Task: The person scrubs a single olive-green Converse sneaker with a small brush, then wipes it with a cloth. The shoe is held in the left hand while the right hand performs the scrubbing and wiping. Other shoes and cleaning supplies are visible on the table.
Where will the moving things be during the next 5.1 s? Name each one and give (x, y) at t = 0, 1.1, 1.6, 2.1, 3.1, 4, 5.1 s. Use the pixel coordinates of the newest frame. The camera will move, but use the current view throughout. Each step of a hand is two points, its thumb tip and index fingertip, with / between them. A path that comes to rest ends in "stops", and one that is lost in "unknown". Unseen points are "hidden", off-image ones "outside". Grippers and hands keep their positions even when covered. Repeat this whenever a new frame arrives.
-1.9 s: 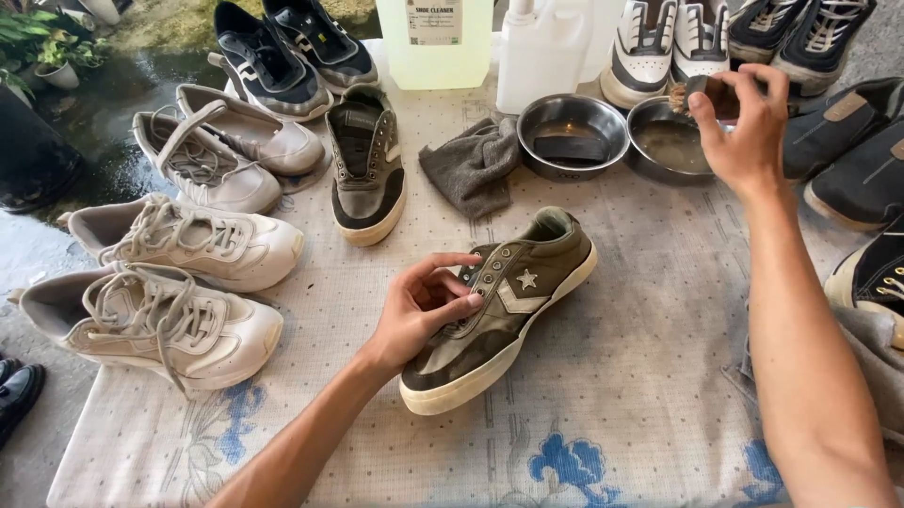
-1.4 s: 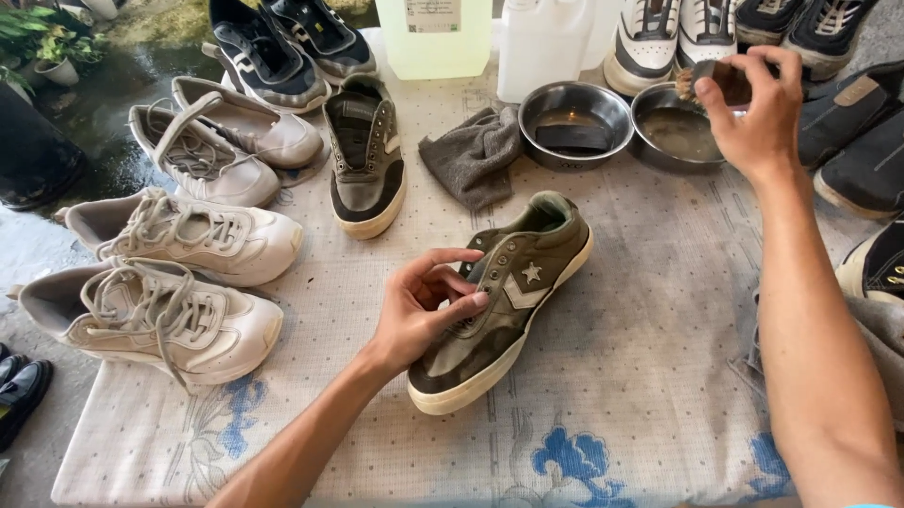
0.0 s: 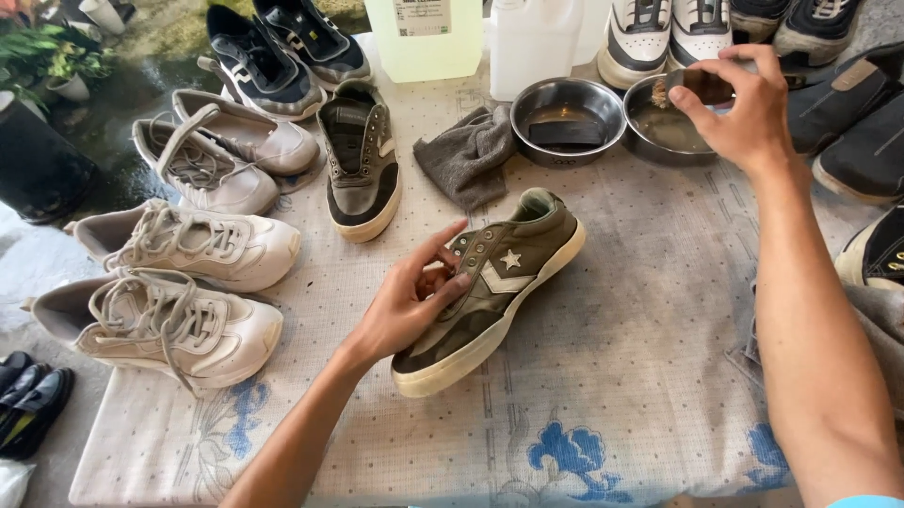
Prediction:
olive-green Converse sneaker: (493, 289) (507, 335) (531, 309) stops
small wooden scrub brush: (694, 87) (706, 80) (705, 79) (727, 51) (737, 49) (730, 47) (706, 68)
left hand: (468, 279)/(468, 220) (531, 337)/(543, 311) (518, 284)/(526, 229) (509, 277)/(518, 231) (491, 276)/(529, 244) (510, 303)/(520, 242) (517, 277)/(531, 246)
right hand: (675, 93)/(694, 69) (686, 81)/(704, 59) (689, 79)/(710, 54) (715, 48)/(740, 37) (757, 25)/(751, 36) (732, 40)/(749, 23) (701, 65)/(713, 44)

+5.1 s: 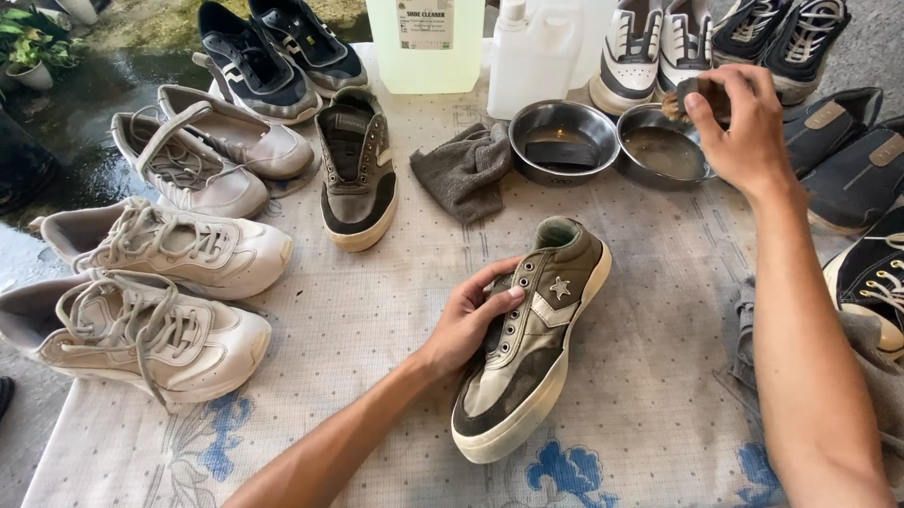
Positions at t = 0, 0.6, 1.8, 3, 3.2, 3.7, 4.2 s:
olive-green Converse sneaker: (534, 333) (533, 334) (529, 332) (507, 312) stops
small wooden scrub brush: (698, 100) (708, 92) (710, 114) (538, 309) (507, 363) (538, 320) (559, 295)
left hand: (519, 294)/(531, 263) (518, 294)/(533, 264) (513, 292)/(528, 258) (498, 270)/(509, 241) stops
right hand: (694, 97)/(703, 78) (701, 89)/(708, 82) (715, 112)/(727, 88) (519, 360)/(527, 288) (505, 434)/(495, 346) (525, 371)/(521, 307) (539, 334)/(544, 279)

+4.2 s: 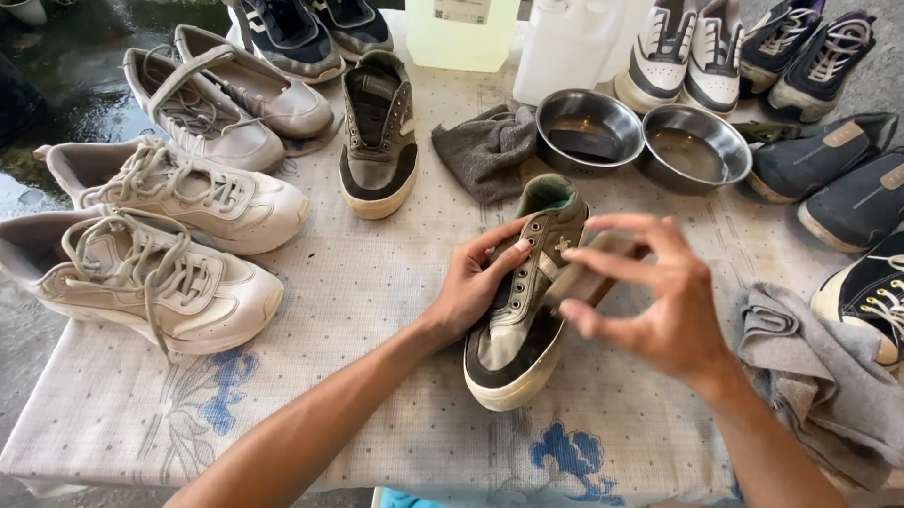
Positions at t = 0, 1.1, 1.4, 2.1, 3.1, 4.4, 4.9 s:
small wooden scrub brush: (588, 275) (579, 278) (549, 320) (565, 287) (567, 296) (554, 287) (550, 303)
left hand: (524, 248)/(535, 222) (524, 247)/(537, 222) (526, 248)/(539, 230) (536, 253)/(543, 247) (530, 246)/(541, 244) (524, 242)/(539, 246) (541, 257)/(560, 251)
right hand: (565, 312)/(573, 259) (567, 316)/(574, 250) (549, 385)/(540, 303) (557, 338)/(570, 264) (556, 353)/(564, 278) (547, 332)/(552, 261) (533, 351)/(537, 287)

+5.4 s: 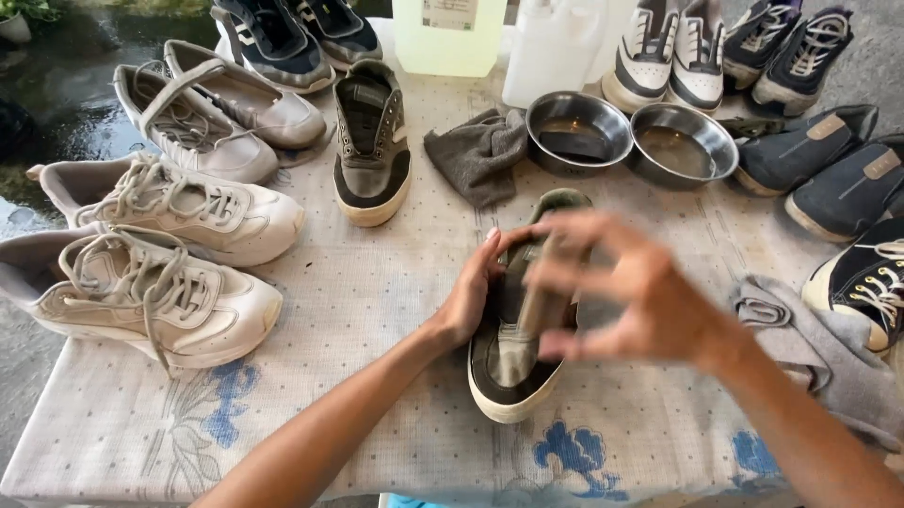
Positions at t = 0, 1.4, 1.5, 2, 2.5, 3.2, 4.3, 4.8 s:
olive-green Converse sneaker: (521, 306) (527, 309) (530, 310) (534, 307) (526, 310) (536, 316) (544, 320) (546, 318)
small wooden scrub brush: (551, 286) (557, 265) (555, 262) (597, 202) (555, 275) (584, 256) (594, 315) (561, 383)
left hand: (492, 230)/(548, 227) (491, 225)/(545, 206) (494, 224)/(548, 203) (493, 221)/(546, 198) (492, 224)/(543, 204) (534, 283)/(551, 223) (570, 295)/(573, 217) (573, 295)/(569, 218)
right hand: (541, 352)/(532, 277) (543, 321)/(532, 249) (545, 312)/(531, 247) (570, 236)/(588, 183) (542, 327)/(542, 258) (568, 314)/(573, 245) (569, 363)/(594, 299) (548, 451)/(555, 366)

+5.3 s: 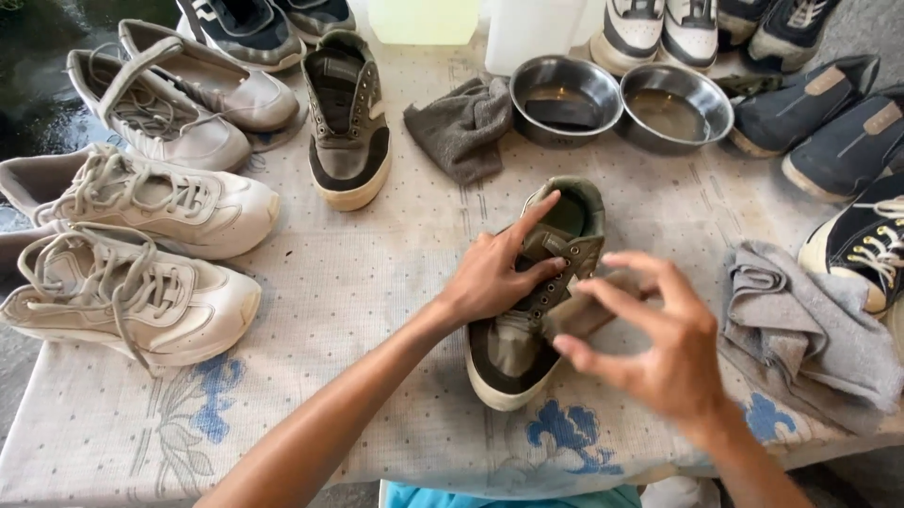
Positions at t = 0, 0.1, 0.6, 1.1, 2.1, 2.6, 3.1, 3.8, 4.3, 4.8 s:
small wooden scrub brush: (590, 306) (557, 352) (570, 317) (565, 337) (547, 428) (533, 447) (541, 446) (597, 329) (574, 367) (577, 360)
left hand: (564, 266)/(555, 190) (560, 263)/(555, 190) (561, 264)/(560, 196) (562, 261)/(563, 200) (559, 261)/(564, 207) (561, 261)/(566, 209) (561, 260)/(565, 209) (562, 267)/(567, 215) stops
right hand: (559, 344)/(582, 287) (540, 409)/(548, 334) (545, 350)/(575, 287) (548, 386)/(574, 312) outside/(562, 409) outside/(543, 424) outside/(550, 425) (592, 357)/(625, 309) (562, 393)/(595, 334) (563, 387)/(598, 332)

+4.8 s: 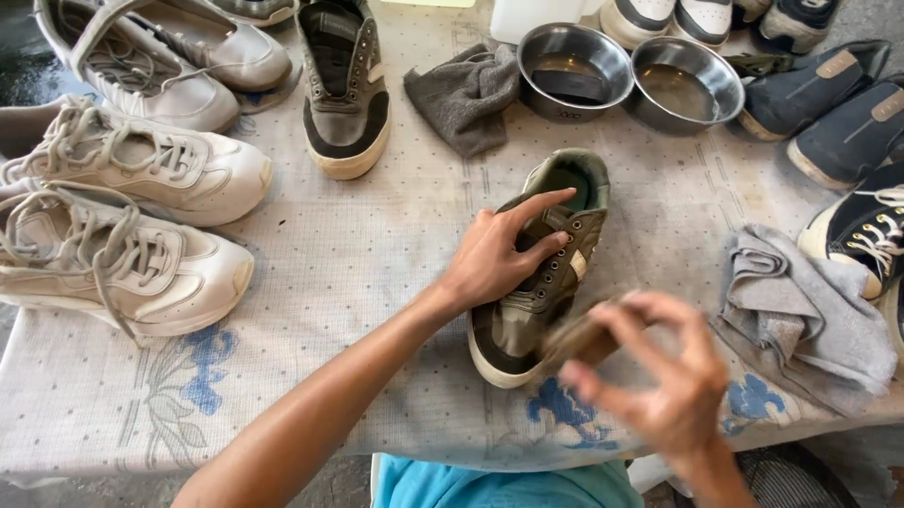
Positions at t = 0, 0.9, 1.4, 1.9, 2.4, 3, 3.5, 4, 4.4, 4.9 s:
small wooden scrub brush: (583, 340) (544, 420) (547, 438) (564, 403) (567, 365) (621, 283) (607, 290) (598, 310) (597, 311) (585, 341)
right hand: (568, 366)/(606, 312) (552, 506)/(553, 401) outside/(553, 410) (583, 482)/(578, 379) (575, 420)/(583, 344) (613, 313)/(641, 257) (598, 324)/(627, 269) (591, 339)/(620, 286) (588, 348)/(616, 293) (581, 380)/(605, 318)

